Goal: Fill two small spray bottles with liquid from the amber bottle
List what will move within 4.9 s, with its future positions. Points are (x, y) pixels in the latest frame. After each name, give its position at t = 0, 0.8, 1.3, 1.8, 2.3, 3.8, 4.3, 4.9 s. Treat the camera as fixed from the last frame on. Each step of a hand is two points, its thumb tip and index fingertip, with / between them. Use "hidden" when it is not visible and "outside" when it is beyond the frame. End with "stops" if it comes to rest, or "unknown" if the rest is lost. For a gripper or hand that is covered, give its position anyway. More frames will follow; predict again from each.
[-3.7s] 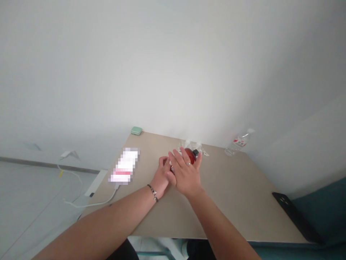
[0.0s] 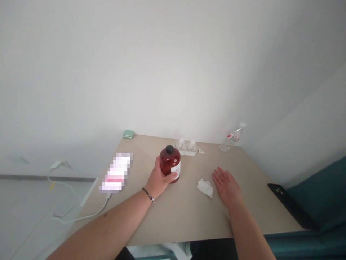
amber bottle with black cap: (170, 164) (178, 140) (168, 138) stops
left hand: (177, 173)/(168, 157) (175, 170)/(161, 153) (182, 185)/(175, 162) (182, 186)/(177, 163) (172, 163)/(175, 165) (125, 193)/(121, 176) stops
right hand: (225, 170)/(219, 169) (174, 143)/(185, 129) (165, 137)/(173, 129) (172, 143)/(181, 129) (221, 184)/(219, 182) (218, 184)/(216, 184) stops

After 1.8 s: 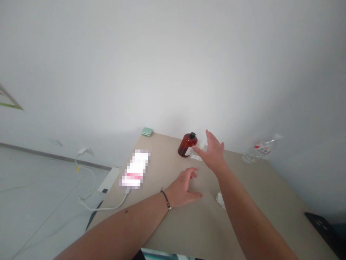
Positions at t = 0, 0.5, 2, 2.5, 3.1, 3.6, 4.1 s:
left hand: (203, 198)/(197, 171) (193, 171)/(195, 172) (143, 193)/(140, 174) stops
right hand: (194, 148)/(204, 133) (246, 203)/(242, 200) (242, 202)/(237, 200) stops

